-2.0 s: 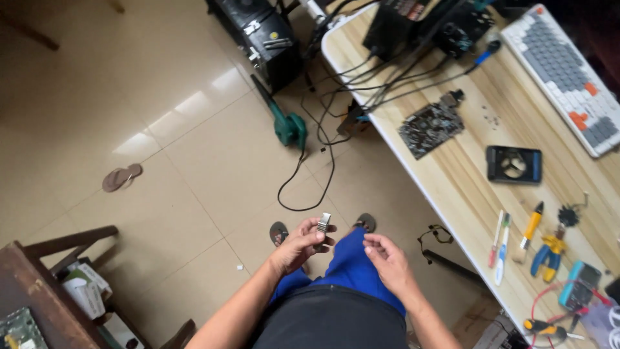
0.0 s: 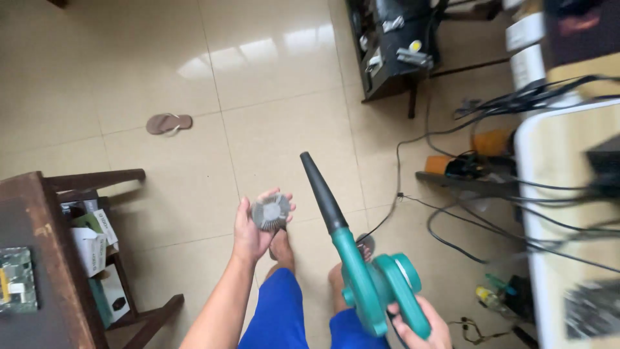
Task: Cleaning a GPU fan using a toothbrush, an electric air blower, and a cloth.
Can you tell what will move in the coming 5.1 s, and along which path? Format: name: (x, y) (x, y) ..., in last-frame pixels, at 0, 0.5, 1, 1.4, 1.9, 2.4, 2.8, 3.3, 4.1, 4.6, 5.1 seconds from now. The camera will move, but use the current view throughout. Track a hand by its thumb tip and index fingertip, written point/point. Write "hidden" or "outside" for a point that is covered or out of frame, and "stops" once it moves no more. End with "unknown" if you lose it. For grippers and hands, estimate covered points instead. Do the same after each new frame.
round finned metal heatsink: (270, 211) (316, 171) (335, 189) (343, 192) (331, 190) (332, 185) (345, 182) (341, 185) (334, 192) (338, 199) (342, 200)
teal electric air blower: (373, 276) outside outside outside outside outside outside outside outside outside outside
left hand: (244, 196)/(278, 192) (298, 148)/(333, 145) (333, 161)/(352, 170) (331, 158)/(364, 176) (335, 170)/(344, 179) (334, 168)/(327, 167) (334, 167)/(331, 163) (330, 176)/(330, 170) (327, 163)/(356, 187) (327, 178)/(363, 189) (331, 181)/(364, 183)

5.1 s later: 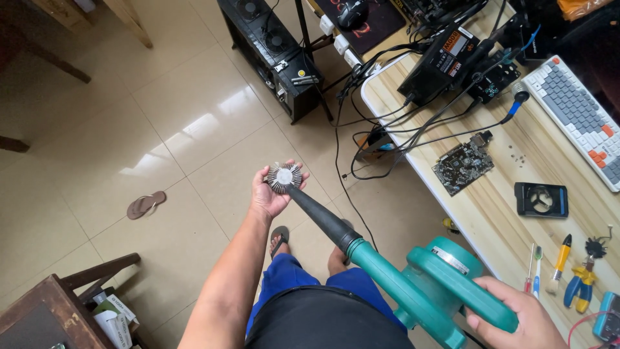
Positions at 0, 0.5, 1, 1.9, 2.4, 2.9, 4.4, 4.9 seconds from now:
round finned metal heatsink: (284, 177) (284, 192) (287, 229) (298, 283) (297, 281) (296, 278) (306, 287) (268, 276)
teal electric air blower: (418, 287) (424, 289) (392, 252) (326, 170) (319, 151) (318, 161) stops
left hand: (270, 167)/(293, 161) (275, 178)/(285, 182) (289, 219)/(294, 222) (290, 285)/(298, 273) unknown
right hand: (466, 313)/(465, 296) (469, 315)/(464, 292) (414, 274)/(411, 254) (327, 183)/(339, 178) (310, 159)/(330, 158) (336, 222)/(336, 220) (430, 255)/(430, 257) unknown

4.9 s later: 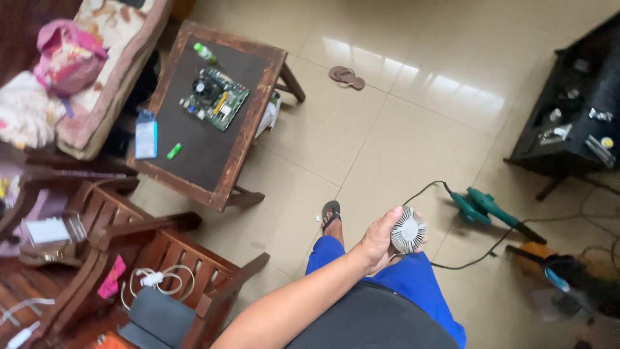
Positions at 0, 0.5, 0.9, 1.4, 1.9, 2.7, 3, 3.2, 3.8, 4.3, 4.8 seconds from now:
round finned metal heatsink: (408, 231) (412, 253) (424, 273) (451, 270) (457, 302) outside outside outside outside outside (470, 332)
orange cloth: (111, 342) (111, 342) (111, 342) hidden hidden outside outside outside outside outside outside
left hand: (404, 209)/(422, 217) (393, 234)/(417, 232) (414, 260)/(422, 256) (404, 248)/(419, 253) (312, 290)/(318, 293) outside outside outside outside outside (479, 310)/(503, 314)

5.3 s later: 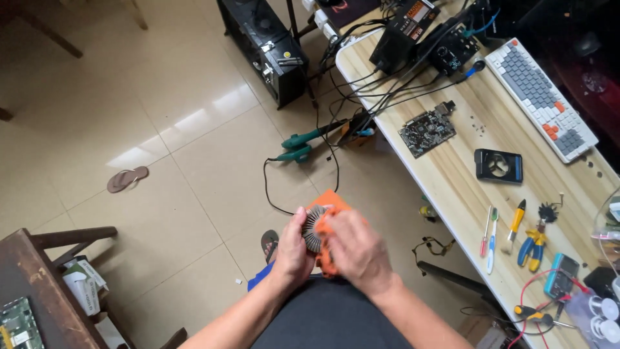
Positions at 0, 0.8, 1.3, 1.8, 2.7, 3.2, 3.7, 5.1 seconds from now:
round finned metal heatsink: (315, 229) (330, 233) (332, 236) (334, 233) (320, 221) (323, 217) (320, 225) (335, 238)
orange cloth: (329, 218) (370, 207) (401, 215) (376, 219) (372, 222) (378, 235) (368, 221) (373, 228)
left hand: (302, 207)/(327, 207) (329, 201)/(347, 214) (321, 212)/(336, 222) (315, 212)/(346, 211) (298, 201)/(331, 198) (301, 199)/(334, 195) (302, 203)/(335, 198) (317, 213)/(343, 218)
right hand: (331, 229)/(327, 217) (353, 225)/(344, 216) (354, 228)/(351, 220) (393, 206)/(391, 202) (361, 235)/(354, 218) (341, 242)/(333, 228) (335, 237)/(327, 228) (346, 260)/(334, 252)

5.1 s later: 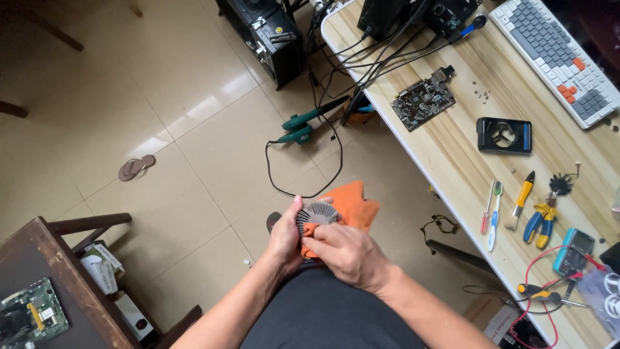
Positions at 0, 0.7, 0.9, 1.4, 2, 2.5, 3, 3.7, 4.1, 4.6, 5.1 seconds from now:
round finned metal heatsink: (317, 219) (311, 220) (311, 216) (304, 214) (304, 226) (308, 211) (304, 217) (305, 220) (305, 218) (307, 219) (308, 223)
orange cloth: (347, 207) (387, 186) (369, 187) (334, 194) (348, 185) (343, 213) (360, 166) (356, 202) (349, 190) (369, 204) (343, 203)
left hand: (298, 194)/(327, 198) (294, 193)/(325, 195) (292, 189)/(320, 189) (298, 188)/(319, 187) (296, 188)/(319, 190) (286, 193)/(316, 185) (286, 193)/(316, 191) (282, 198)/(310, 192) stops
right hand: (317, 241)/(306, 233) (345, 204)/(335, 190) (334, 208)/(324, 196) (323, 208)/(304, 205) (316, 204)/(306, 203) (343, 205)/(338, 198) (333, 197)/(329, 196) (319, 214)/(316, 207) (325, 217)/(314, 211) (340, 219)/(328, 211) (340, 204)/(334, 191)

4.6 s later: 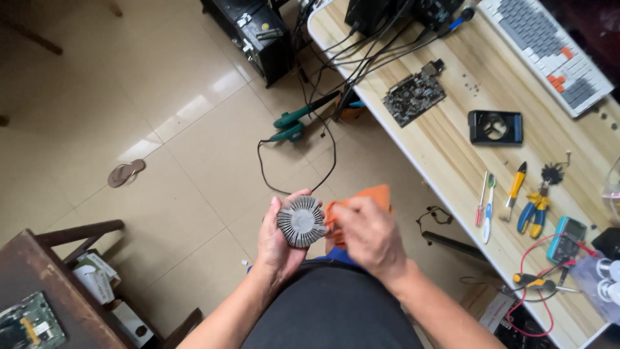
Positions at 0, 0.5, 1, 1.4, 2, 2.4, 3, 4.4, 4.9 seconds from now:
round finned metal heatsink: (302, 221) (304, 225) (297, 214) (298, 200) (292, 214) (294, 215) (290, 218) (305, 216) (307, 222)
orange cloth: (363, 204) (337, 205) (372, 230) (320, 202) (337, 228) (326, 216) (332, 223) (342, 202) (319, 197)
left hand: (273, 200)/(305, 192) (275, 199)/(308, 192) (273, 195)/(302, 185) (273, 191)/(302, 183) (284, 196)/(296, 194) (282, 192)/(301, 192) (272, 197)/(315, 192) (282, 199)/(315, 191) (287, 196)/(318, 193)
right hand: (335, 221)/(322, 214) (335, 205)/(327, 193) (309, 222)/(301, 213) (300, 233)/(291, 227) (353, 216)/(347, 206) (326, 218)/(323, 207) (338, 212)/(334, 203) (305, 226)/(297, 219) (313, 199)/(309, 193)

